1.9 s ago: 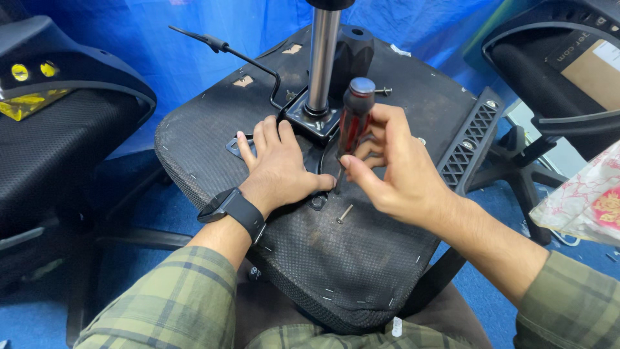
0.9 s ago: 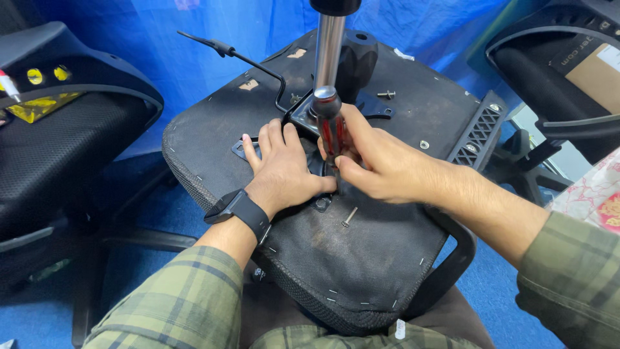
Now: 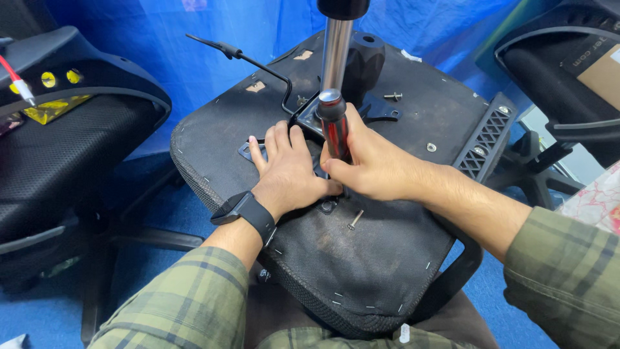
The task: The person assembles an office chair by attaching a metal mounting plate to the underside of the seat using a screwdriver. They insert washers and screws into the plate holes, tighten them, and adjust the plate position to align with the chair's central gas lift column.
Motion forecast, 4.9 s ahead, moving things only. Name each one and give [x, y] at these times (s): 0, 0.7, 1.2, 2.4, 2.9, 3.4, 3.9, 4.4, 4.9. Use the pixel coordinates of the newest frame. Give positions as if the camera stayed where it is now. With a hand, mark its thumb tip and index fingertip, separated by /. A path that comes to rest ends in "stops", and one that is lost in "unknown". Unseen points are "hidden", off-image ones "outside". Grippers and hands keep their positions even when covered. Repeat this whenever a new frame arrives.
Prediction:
red and black screwdriver: [336, 138] [372, 123] [388, 128] [371, 146] [369, 171] [374, 183] [373, 143] [405, 126] [373, 151]
right hand: [327, 166]/[324, 116] [352, 146]/[357, 122] [365, 150]/[375, 127] [349, 174]/[356, 152] [348, 191]/[352, 179] [359, 197]/[360, 179] [357, 169]/[363, 141] [382, 143]/[396, 125] [355, 175]/[361, 148]

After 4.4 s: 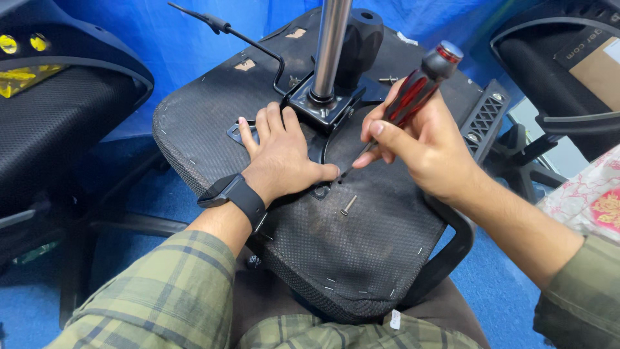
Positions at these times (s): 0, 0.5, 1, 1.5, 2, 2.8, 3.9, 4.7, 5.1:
red and black screwdriver: [400, 109] [367, 135] [343, 166] [334, 151] [341, 151] [334, 162] [391, 122] [424, 104] [411, 135]
left hand: [335, 176]/[281, 109] [333, 175]/[281, 110] [327, 172]/[282, 109] [332, 174]/[282, 111] [330, 172]/[282, 108] [333, 175]/[282, 110] [332, 175]/[279, 112] [338, 178]/[280, 110] [341, 190]/[280, 110]
right hand: [376, 126]/[391, 108] [347, 160]/[353, 131] [330, 181]/[335, 159] [326, 172]/[334, 142] [329, 173]/[343, 150] [338, 184]/[342, 171] [355, 160]/[360, 160] [394, 137]/[412, 110] [405, 155]/[425, 136]

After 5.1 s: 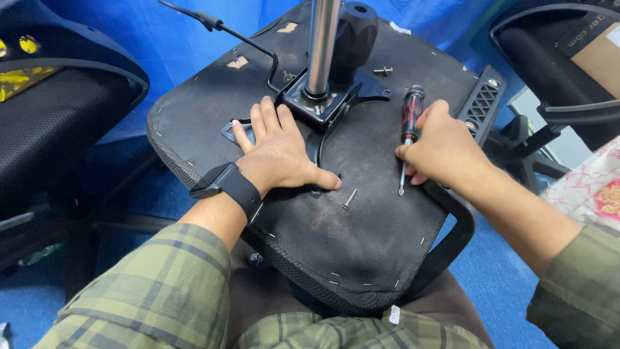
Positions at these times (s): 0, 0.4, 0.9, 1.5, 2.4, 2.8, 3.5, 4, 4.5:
long silver screw: [349, 199] [348, 200] [349, 167] [344, 177] [342, 176] [342, 178] [340, 178] hidden hidden
right hand: [404, 151]/[426, 132] [347, 218]/[346, 199] [360, 159]/[351, 160] [347, 171]/[346, 174] [349, 169]/[349, 173] [346, 172]/[350, 170] [344, 167]/[350, 166] [343, 177]/[340, 173] [344, 177]/[349, 173]

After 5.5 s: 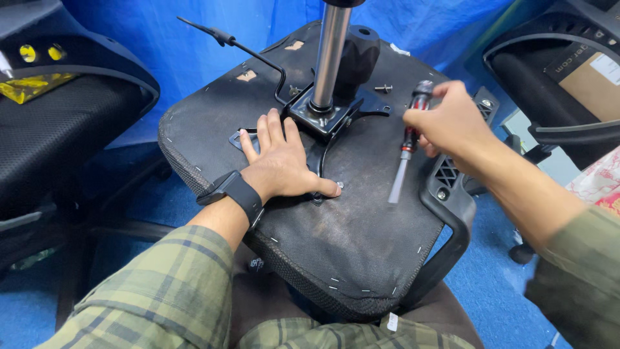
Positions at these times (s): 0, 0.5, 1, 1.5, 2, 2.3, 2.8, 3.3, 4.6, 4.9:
red and black screwdriver: [411, 138] [374, 119] [366, 121] [342, 135] [343, 130] [356, 135] [429, 126] [420, 154] [417, 148] [417, 148]
left hand: [336, 196]/[281, 122] [331, 191]/[280, 121] [332, 193]/[280, 122] [333, 193]/[279, 120] [333, 193]/[280, 121] [332, 194]/[281, 120] [331, 191]/[278, 121] [333, 189]/[295, 134] [341, 201]/[344, 182] [343, 195]/[349, 185]
right hand: [407, 118]/[435, 94] [369, 122]/[382, 59] [361, 132]/[365, 73] [341, 138]/[318, 101] [336, 134]/[341, 103] [336, 133]/[358, 107] [447, 88]/[456, 98] [426, 124]/[442, 143] [363, 181]/[365, 172] [364, 183]/[367, 173]

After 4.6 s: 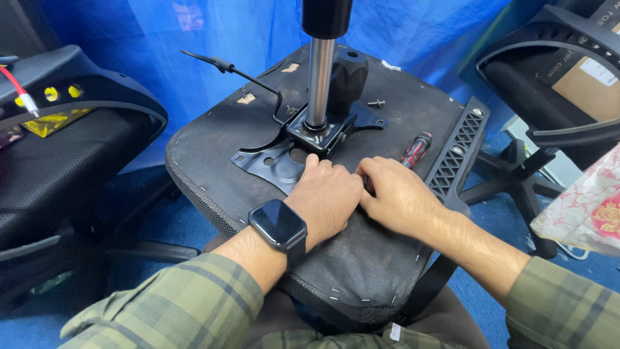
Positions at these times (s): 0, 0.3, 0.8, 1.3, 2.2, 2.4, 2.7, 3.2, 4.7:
left hand: [341, 212]/[343, 193] [342, 205]/[348, 196] [337, 201]/[343, 200] [312, 186]/[313, 181] [312, 189]/[310, 184] stops
right hand: [360, 191]/[363, 183] [361, 193]/[364, 183] [361, 193]/[363, 183] [338, 202]/[329, 195] [335, 206]/[343, 195] [332, 209]/[346, 195] [328, 206]/[345, 195] [336, 194]/[341, 182] [338, 190]/[340, 185]

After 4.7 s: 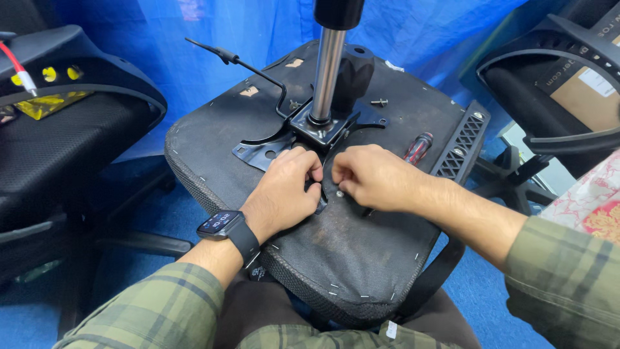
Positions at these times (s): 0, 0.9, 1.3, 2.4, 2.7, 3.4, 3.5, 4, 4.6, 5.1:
left hand: [315, 185]/[313, 179] [316, 183]/[317, 176] [335, 200]/[335, 178] [336, 200]/[342, 178] stops
right hand: [343, 186]/[345, 182] [343, 197]/[344, 186] [345, 199]/[347, 192] [352, 194]/[350, 186] [345, 197]/[343, 188] [349, 200]/[344, 189] [351, 202]/[343, 186] [339, 195]/[343, 183] [340, 188]/[349, 184] [339, 195]/[347, 189]

